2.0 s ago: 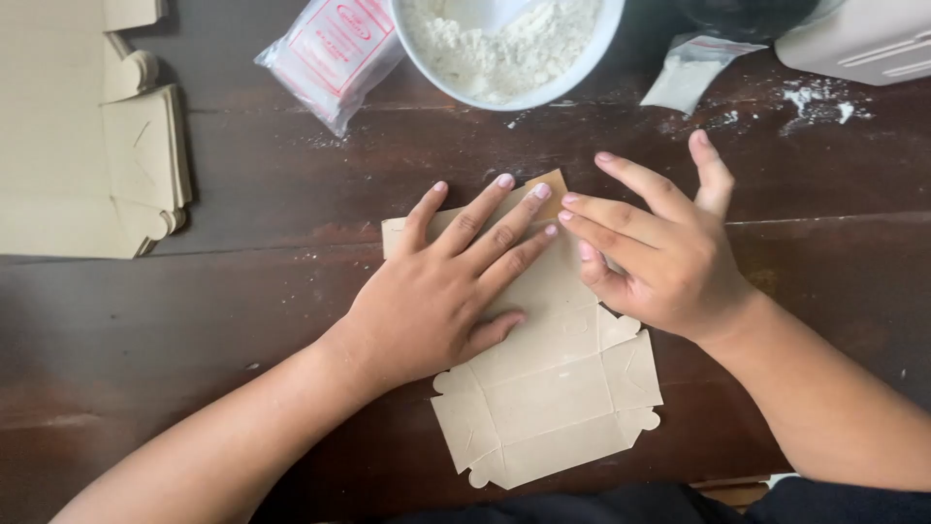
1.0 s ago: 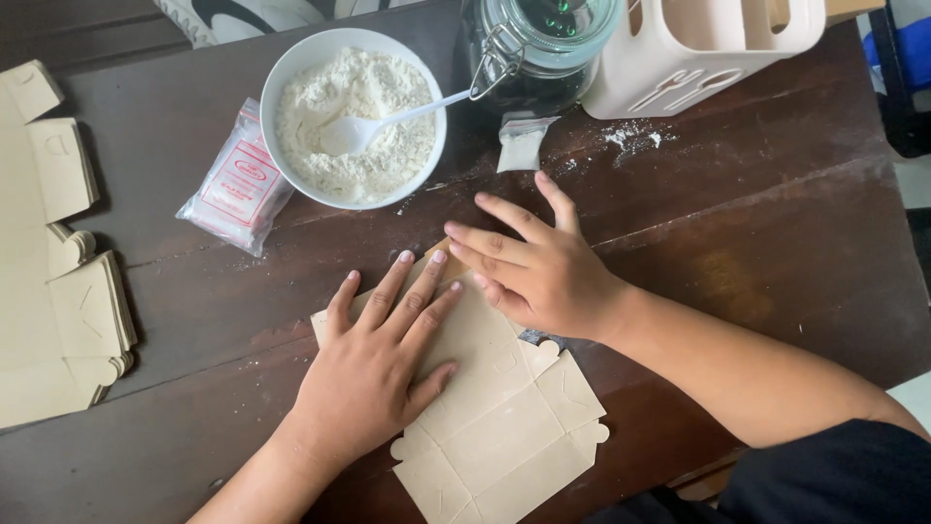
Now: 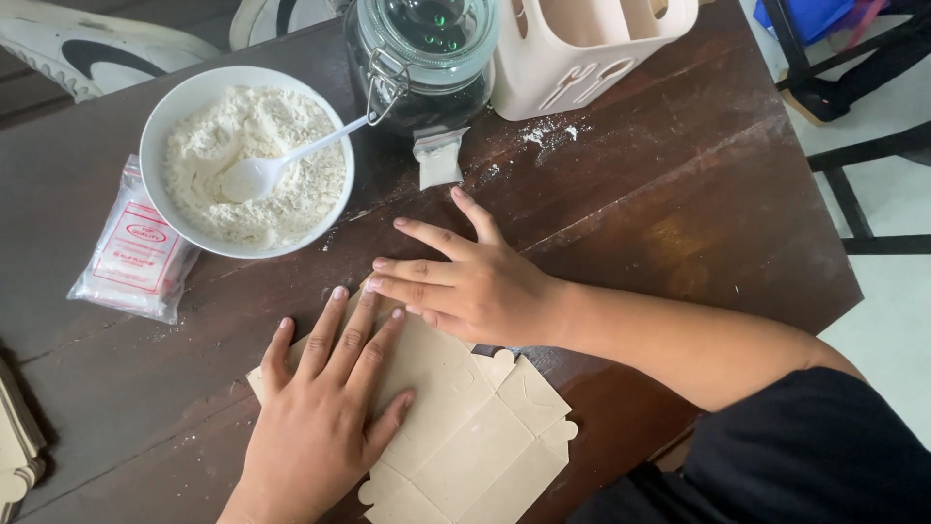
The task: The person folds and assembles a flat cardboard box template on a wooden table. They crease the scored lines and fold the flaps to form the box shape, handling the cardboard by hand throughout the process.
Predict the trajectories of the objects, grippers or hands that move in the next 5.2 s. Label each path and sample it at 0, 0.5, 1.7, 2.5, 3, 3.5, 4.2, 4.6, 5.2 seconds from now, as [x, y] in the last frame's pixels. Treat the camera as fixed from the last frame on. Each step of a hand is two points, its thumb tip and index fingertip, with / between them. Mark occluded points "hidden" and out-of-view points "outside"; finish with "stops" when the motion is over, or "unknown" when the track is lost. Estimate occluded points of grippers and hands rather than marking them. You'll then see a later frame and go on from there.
right hand: [405, 302]/[370, 286] [405, 306]/[376, 278] [403, 314]/[384, 282] [408, 304]/[398, 287] [409, 314]/[406, 297] [411, 308]/[411, 296] [404, 305]/[390, 282] [408, 324]/[412, 297] [405, 326]/[404, 295]

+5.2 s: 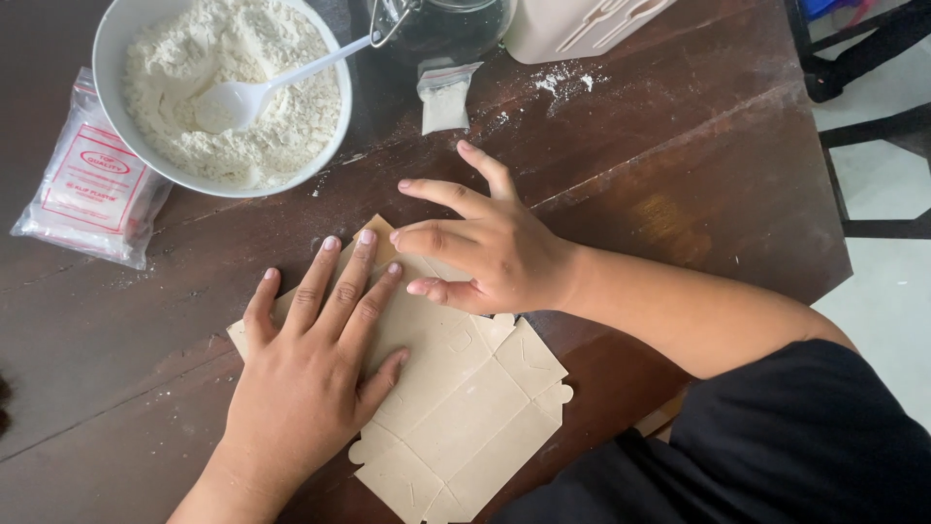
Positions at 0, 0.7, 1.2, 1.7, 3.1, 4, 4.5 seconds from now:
right hand: [404, 284]/[403, 251] [406, 269]/[393, 232] [400, 274]/[388, 233] [403, 275]/[391, 234] [400, 269]/[393, 243] [423, 255]/[417, 264] [417, 253]/[416, 261]

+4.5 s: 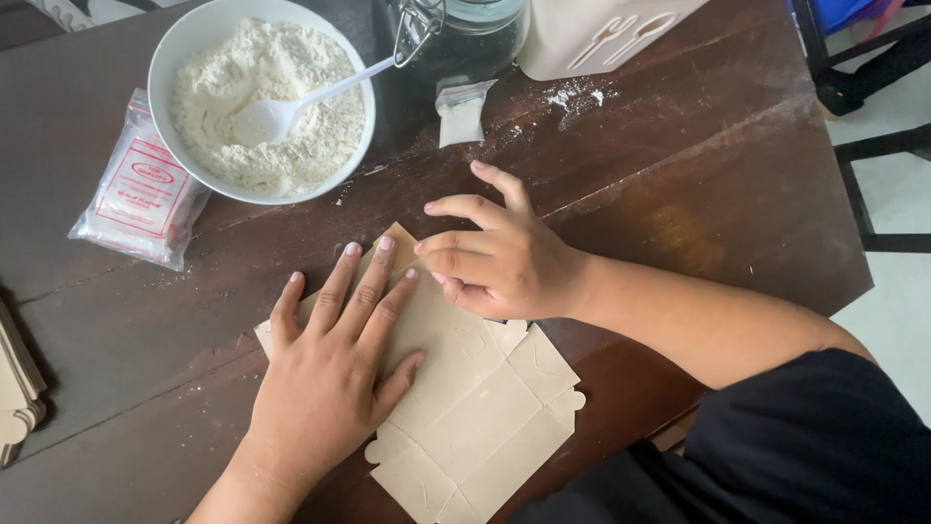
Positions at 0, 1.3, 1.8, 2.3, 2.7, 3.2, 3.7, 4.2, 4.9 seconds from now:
right hand: [437, 261]/[436, 268] [424, 254]/[410, 236] [426, 256]/[408, 238] [426, 255]/[403, 234] [429, 264]/[422, 251] [420, 269]/[404, 234] [421, 266]/[391, 227] [420, 267]/[395, 230] [427, 263]/[414, 243]

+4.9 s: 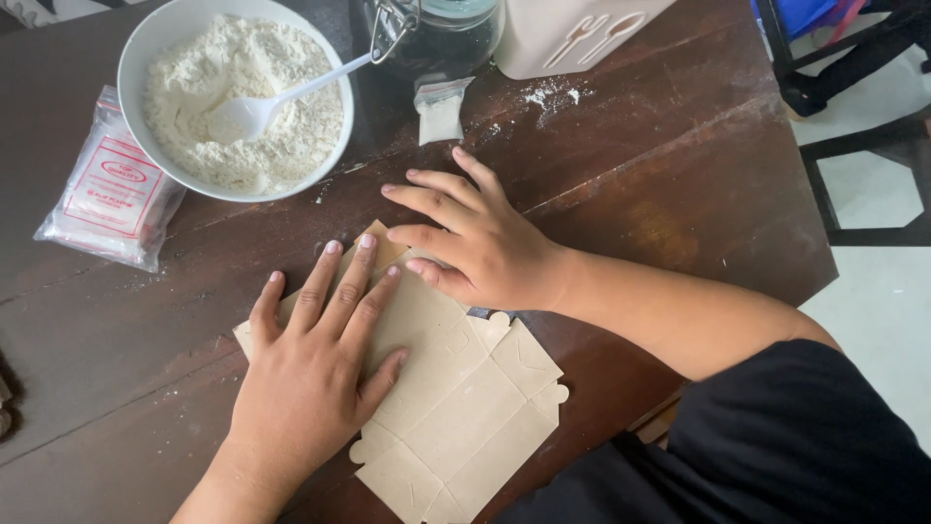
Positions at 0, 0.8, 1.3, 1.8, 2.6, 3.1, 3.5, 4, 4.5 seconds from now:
right hand: [409, 260]/[395, 241] [417, 260]/[404, 254] [419, 261]/[401, 255] [413, 257]/[393, 246] [412, 271]/[401, 266] [415, 294]/[406, 244] [405, 289]/[392, 229] [414, 256]/[413, 209] [411, 274]/[408, 261]

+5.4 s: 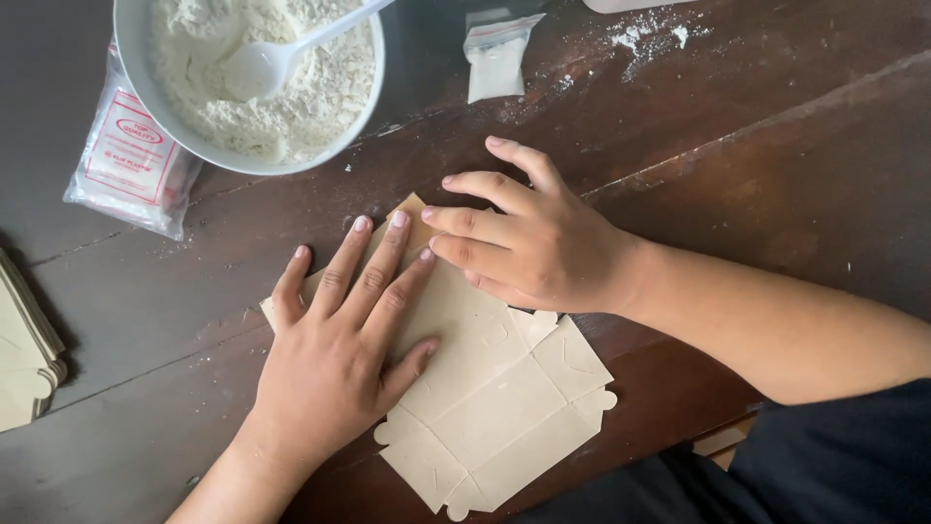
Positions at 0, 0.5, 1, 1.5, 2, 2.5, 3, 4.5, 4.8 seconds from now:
flat brown cardboard box template: [444, 358] [445, 357] [453, 353] [461, 347] [462, 348] [459, 354] [458, 353] [457, 391] [459, 391]
left hand: [438, 336]/[427, 250] [441, 335]/[430, 251] [442, 335]/[431, 251] [445, 330]/[428, 257] [445, 331]/[428, 257] [445, 333]/[432, 255] [446, 334]/[432, 250] [429, 357]/[428, 273] [429, 357]/[428, 273]
right hand: [445, 249]/[444, 248] [449, 252]/[440, 246] [451, 242]/[448, 243] [465, 236]/[458, 246] [465, 238]/[458, 243] [451, 245]/[450, 248] [450, 244]/[439, 229] [585, 190]/[562, 115] [701, 122]/[797, 32]

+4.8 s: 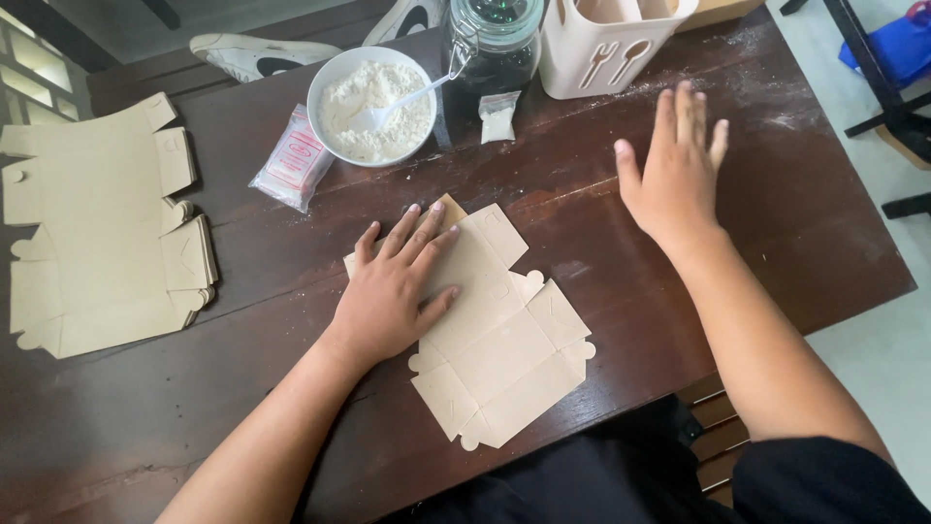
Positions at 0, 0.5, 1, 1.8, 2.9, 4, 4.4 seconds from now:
flat brown cardboard box template: [473, 320] [474, 319] [465, 305] [455, 301] stops
left hand: [453, 290]/[454, 233] [458, 308]/[456, 243] [452, 302]/[452, 233] stops
right hand: [621, 144]/[665, 95] [494, 228]/[479, 222] [482, 218]/[451, 202] [467, 245]/[448, 181] [463, 238]/[448, 194] stops

